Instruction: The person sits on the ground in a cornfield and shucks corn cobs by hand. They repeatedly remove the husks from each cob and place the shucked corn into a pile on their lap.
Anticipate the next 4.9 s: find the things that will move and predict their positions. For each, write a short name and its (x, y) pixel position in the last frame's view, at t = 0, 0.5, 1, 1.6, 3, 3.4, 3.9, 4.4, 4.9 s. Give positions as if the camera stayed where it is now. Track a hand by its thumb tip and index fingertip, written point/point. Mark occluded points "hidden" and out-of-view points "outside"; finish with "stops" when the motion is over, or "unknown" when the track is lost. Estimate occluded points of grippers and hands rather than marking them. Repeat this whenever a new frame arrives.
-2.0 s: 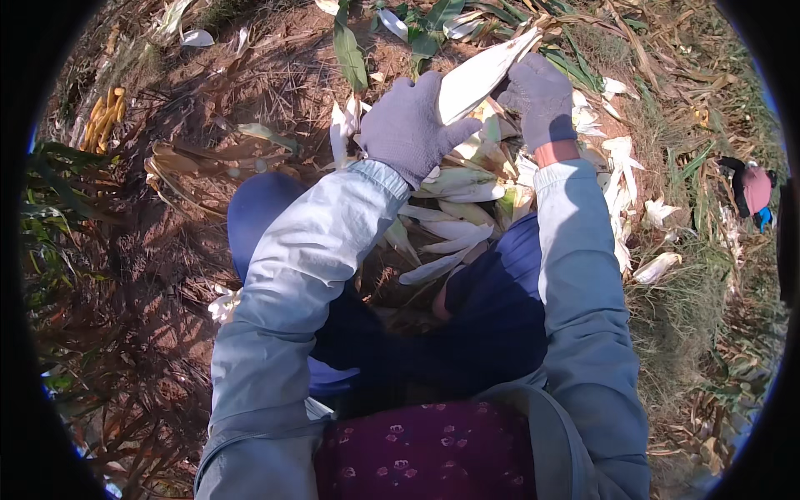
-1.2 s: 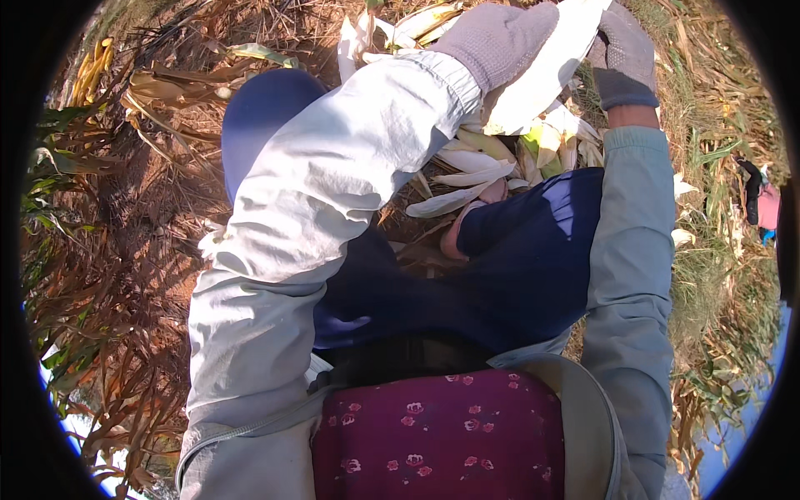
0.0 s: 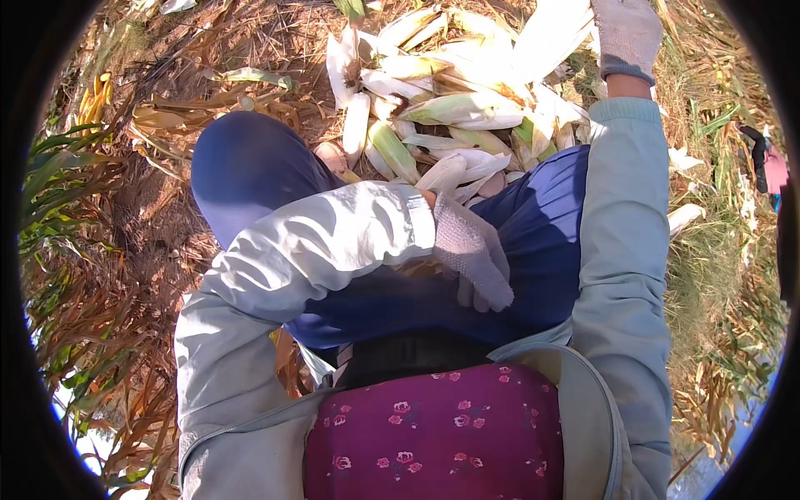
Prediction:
ear of corn: (552, 32) (560, 29) (561, 28) (493, 15) outside outside outside outside (399, 10)
pale corn husk leaf: hidden hidden hidden hidden (606, 31) (611, 42) (575, 15) (574, 62) (549, 61)
left hand: (517, 277)/(501, 281) (473, 304)/(444, 306) (452, 283)/(448, 278) (507, 65)/(480, 7) outside outside outside outside outside
right hand: outside outside outside outside (663, 47)/(658, 51) (664, 59)/(659, 63) (636, 37)/(643, 41) (493, 32)/(503, 0) (450, 60)/(479, 41)

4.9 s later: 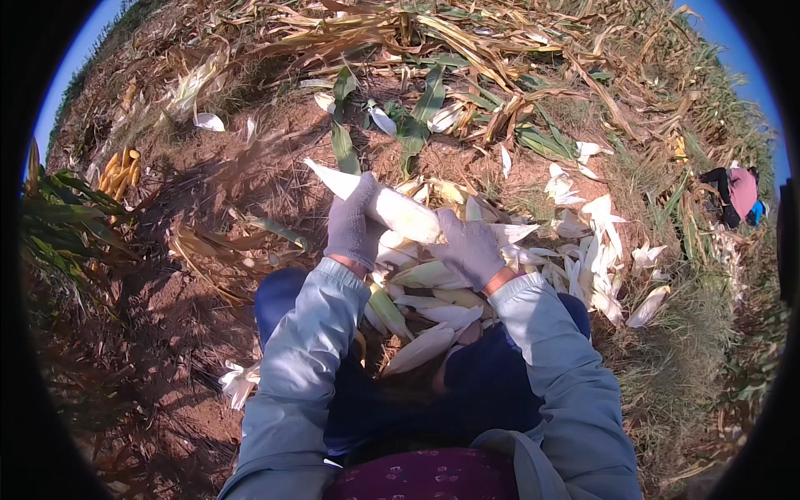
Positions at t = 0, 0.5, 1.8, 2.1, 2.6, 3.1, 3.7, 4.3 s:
ear of corn: (388, 207) (392, 230) (424, 222) (429, 231) (427, 215) (426, 206) (399, 177) (416, 180)
pale corn husk leaf: (495, 232) (559, 181) hidden hidden hidden hidden hidden hidden
pale corn husk leaf: hidden hidden hidden hidden hidden hidden (526, 164) (540, 135)
left hand: (369, 174)/(372, 174) (389, 190)/(395, 192) (449, 221)/(437, 201) (464, 231)/(451, 190) (437, 223)/(427, 188) (438, 205)/(437, 186) (333, 176)/(354, 172) (357, 177)/(377, 174)
right hand: (424, 245)/(444, 225) (547, 189)/(554, 178) (444, 189)/(433, 187) (450, 188)/(438, 189) (443, 191)/(439, 183) (446, 187)/(439, 183) (589, 164)/(581, 157) (507, 147)/(492, 144)

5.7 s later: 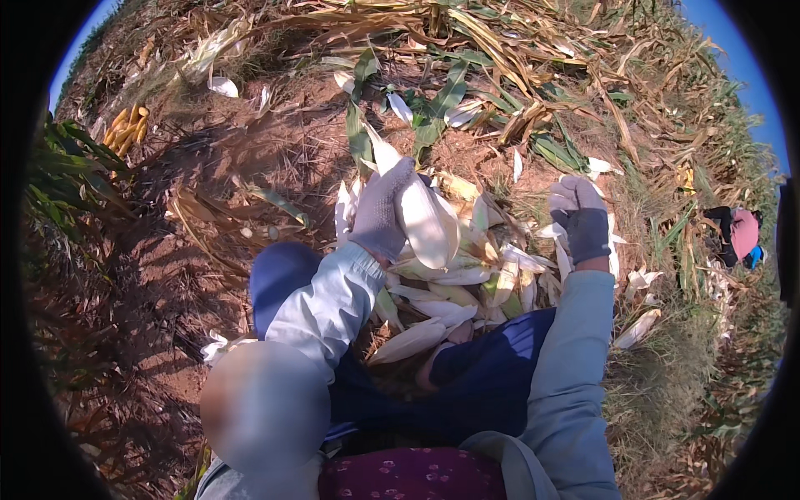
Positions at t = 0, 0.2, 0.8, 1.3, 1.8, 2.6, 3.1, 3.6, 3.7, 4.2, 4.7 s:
ear of corn: (415, 206) (417, 203) (427, 214) (439, 204) (441, 204) (429, 210) (441, 209) (451, 200) (449, 195) (430, 182) (441, 183)
pointed white corn husk: hidden hidden (400, 159) (456, 132) (443, 135) (433, 131) (435, 140) (497, 113) (498, 113) (439, 106) (456, 108)
left hand: (399, 164)/(411, 163) (402, 164)/(414, 160) (437, 190)/(437, 178) (448, 216)/(428, 194) (456, 218)/(434, 201) (450, 210)/(440, 199) (454, 212)/(439, 193) (456, 173)/(450, 177) (447, 160)/(451, 173) (425, 148)/(442, 159) (436, 153)/(445, 168)
right hand: (580, 185)/(563, 182) (456, 215)/(447, 218) (456, 191)/(458, 201) (445, 182)/(454, 188) (458, 186)/(454, 188) (446, 185)/(440, 185) (457, 189)/(455, 193) (485, 163)/(474, 158) (482, 160)/(471, 154) (433, 172)/(444, 152) (463, 150)/(463, 149)

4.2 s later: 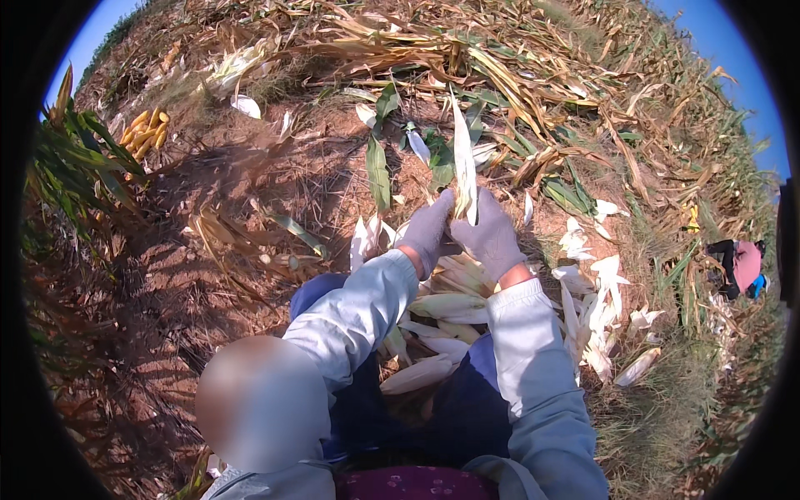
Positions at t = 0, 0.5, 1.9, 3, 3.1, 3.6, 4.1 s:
ear of corn: (450, 227) (460, 229) (473, 235) (468, 212) (475, 212) (462, 232) (455, 221)
pointed white corn husk: (464, 156) (479, 158) (489, 161) (508, 174) (513, 171) (606, 183) (593, 193)
left hand: (448, 195)/(462, 205) (458, 201)/(464, 213) (478, 255)/(480, 232) (479, 216)/(459, 189) (481, 218)/(468, 196) (450, 244)/(453, 224) (459, 247)/(451, 229)
right hand: (455, 219)/(466, 201) (483, 199)/(483, 198) (486, 213)/(484, 208) (509, 210)/(500, 216) (514, 208)/(503, 213) (589, 212)/(579, 212) (572, 214)/(569, 214)

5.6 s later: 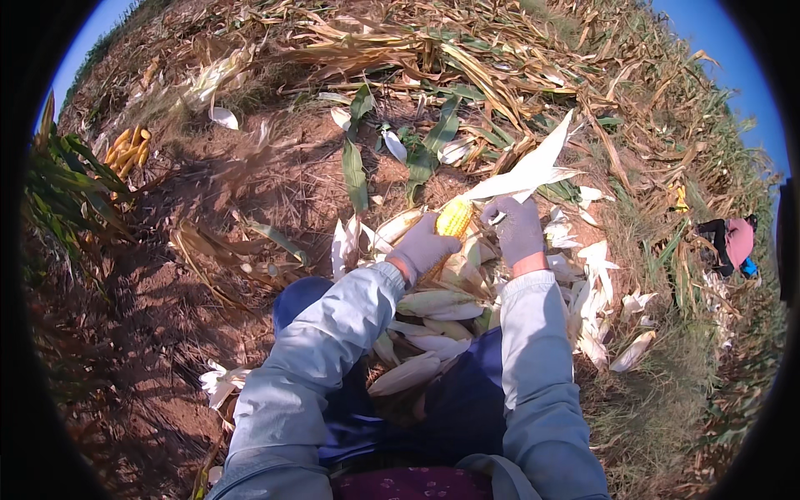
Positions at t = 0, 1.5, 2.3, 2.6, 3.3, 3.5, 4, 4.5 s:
ear of corn: (449, 225) (455, 240) (431, 219) (440, 234) (437, 213) (435, 211) (421, 220) (411, 213)
pointed white corn husk: (540, 162) (481, 183) (561, 228) hidden hidden hidden hidden hidden
bunch of inner corn husks: hidden (446, 203) (412, 193) (429, 182) (514, 156) (516, 160) (530, 155) hidden
left hand: (459, 244)/(449, 225) (444, 247)/(451, 226) (433, 238)/(425, 204) (431, 240)/(443, 221) (414, 214)/(428, 196) (414, 214)/(420, 197) (429, 200)/(438, 206) (415, 190)/(427, 197)
right hand: (498, 200)/(493, 199) (497, 221)/(503, 229) (558, 241)/(552, 248) (465, 231)/(463, 241) (491, 184)/(473, 182) (497, 182)/(478, 182) (506, 186)/(498, 184) (488, 200)/(476, 199)

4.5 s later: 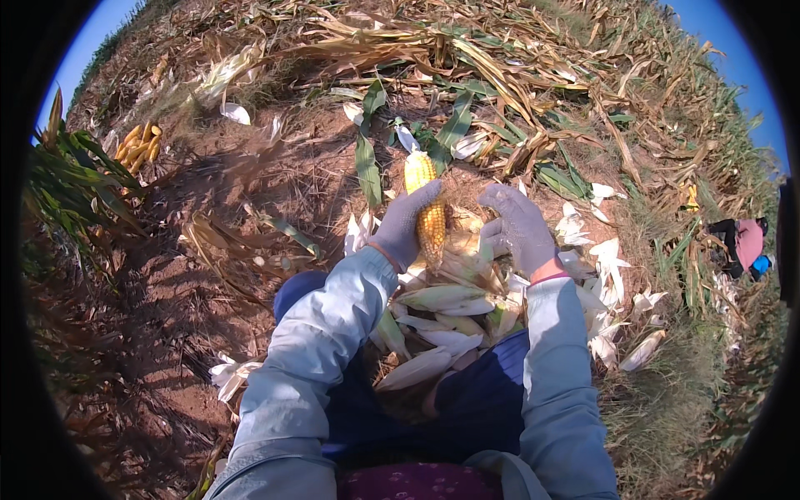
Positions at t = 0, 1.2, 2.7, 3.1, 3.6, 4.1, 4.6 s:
ear of corn: (426, 206) (397, 228) hidden hidden hidden hidden hidden
large empty corn husk: (416, 369) (416, 369) (401, 375) (417, 315) (417, 238) (610, 305) hidden
left hand: (430, 183)/(442, 190) (405, 207)/(408, 215) (318, 150)/(323, 153) (324, 147)/(327, 153) (403, 212)/(390, 213) (391, 223)/(374, 208) (414, 227)/(402, 211)
right hand: (503, 194)/(491, 193) (543, 224)/(543, 223) (423, 373)/(418, 364) (423, 314)/(425, 309) (451, 234)/(440, 231) (626, 301)/(647, 288) (463, 319)/(469, 316)

